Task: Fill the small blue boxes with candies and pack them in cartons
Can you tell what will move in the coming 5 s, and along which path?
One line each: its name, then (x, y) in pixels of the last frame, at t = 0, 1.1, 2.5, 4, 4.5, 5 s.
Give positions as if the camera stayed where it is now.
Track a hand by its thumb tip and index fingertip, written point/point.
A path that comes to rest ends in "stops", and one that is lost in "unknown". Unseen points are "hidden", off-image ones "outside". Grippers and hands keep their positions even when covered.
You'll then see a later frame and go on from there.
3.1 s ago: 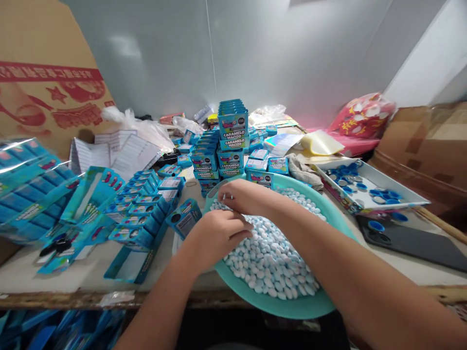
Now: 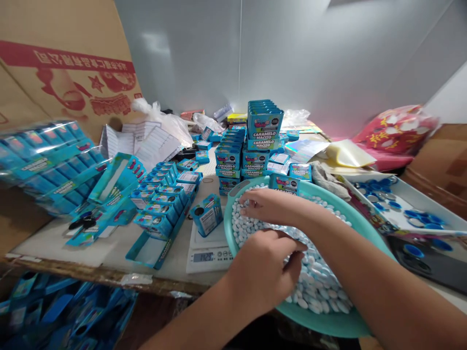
left hand: (296, 254)/(306, 252) (231, 225)/(238, 218) (195, 207)/(196, 202) (293, 265)/(283, 255) (293, 265)/(283, 257) (287, 260)/(292, 255)

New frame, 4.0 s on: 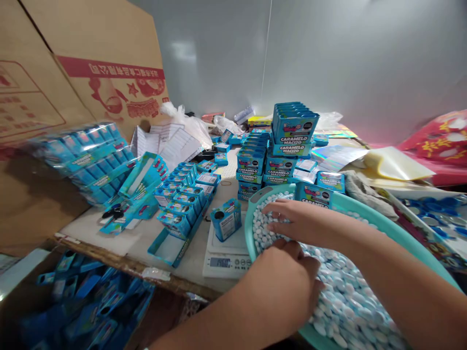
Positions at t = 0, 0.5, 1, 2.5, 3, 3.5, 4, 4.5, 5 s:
left hand: (326, 288)/(312, 274) (326, 289)/(312, 276) (319, 282)/(326, 277) (224, 212)/(227, 211) (223, 213)/(224, 209) (245, 214)/(240, 214) (316, 279)/(304, 275) (312, 278)/(303, 276) (319, 284)/(301, 276)

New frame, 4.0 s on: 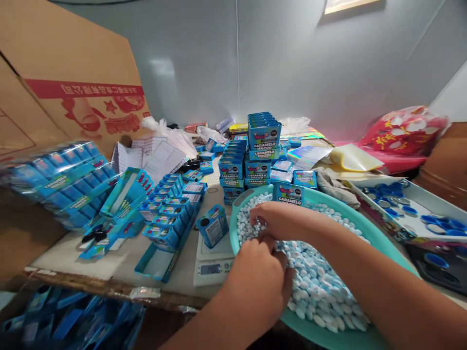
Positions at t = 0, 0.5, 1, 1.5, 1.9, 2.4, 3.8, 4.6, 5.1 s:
left hand: (293, 270)/(285, 269) (290, 269)/(284, 269) (296, 274)/(282, 270) (274, 282)/(282, 273) (276, 270)/(284, 273) (280, 271)/(287, 273) (319, 318)/(313, 280) (313, 304)/(317, 299) (307, 295)/(321, 299)
right hand: (267, 235)/(254, 228) (269, 234)/(257, 232) (264, 235)/(256, 231) (265, 238)/(256, 232) (265, 238)/(255, 232) (267, 237)/(255, 231) (265, 234)/(255, 229) (265, 233)/(260, 233) (246, 219)/(246, 220)

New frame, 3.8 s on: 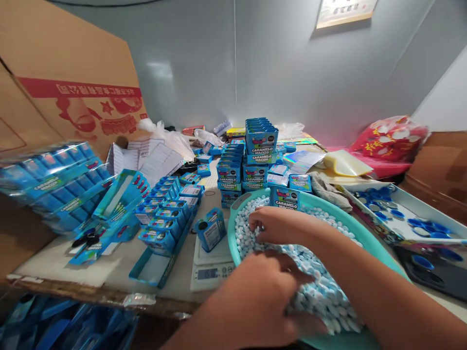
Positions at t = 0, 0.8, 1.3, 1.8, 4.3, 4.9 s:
left hand: (317, 322)/(311, 283) (311, 307)/(314, 302) (305, 298)/(318, 302) (305, 301)/(317, 303) (262, 249)/(272, 253) (205, 221)/(203, 220)
right hand: (263, 238)/(253, 232) (263, 237)/(257, 237) (245, 222)/(244, 224) (208, 221)/(199, 223) (256, 224)/(253, 225) (254, 221)/(252, 220)

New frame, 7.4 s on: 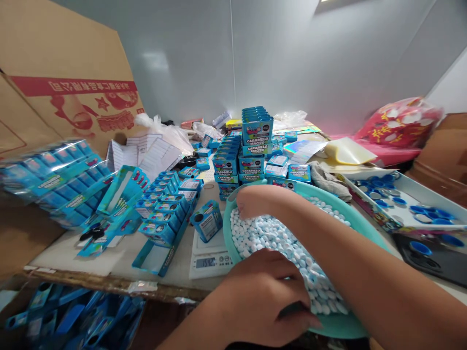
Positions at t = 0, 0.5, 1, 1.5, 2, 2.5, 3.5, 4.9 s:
left hand: (321, 328)/(310, 314) (315, 312)/(305, 298) (308, 297)/(313, 294) (257, 248)/(265, 247) (201, 211)/(202, 214) (202, 250)/(195, 258) (225, 219)/(225, 204) unknown

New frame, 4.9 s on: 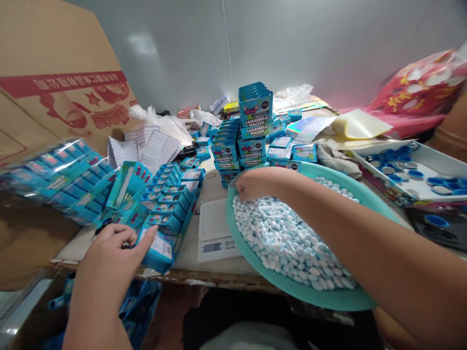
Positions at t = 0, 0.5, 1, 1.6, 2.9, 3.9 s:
small blue candy box: hidden (160, 242) (159, 236) (154, 230) stops
small blue candy box: (286, 165) (286, 165) (286, 165) (285, 172) (209, 201) (211, 201)
right hand: (244, 198)/(244, 197) (244, 198)/(245, 196) (246, 192)/(247, 190) (273, 172)/(277, 163) (265, 269)/(248, 241) (251, 214)/(239, 207)

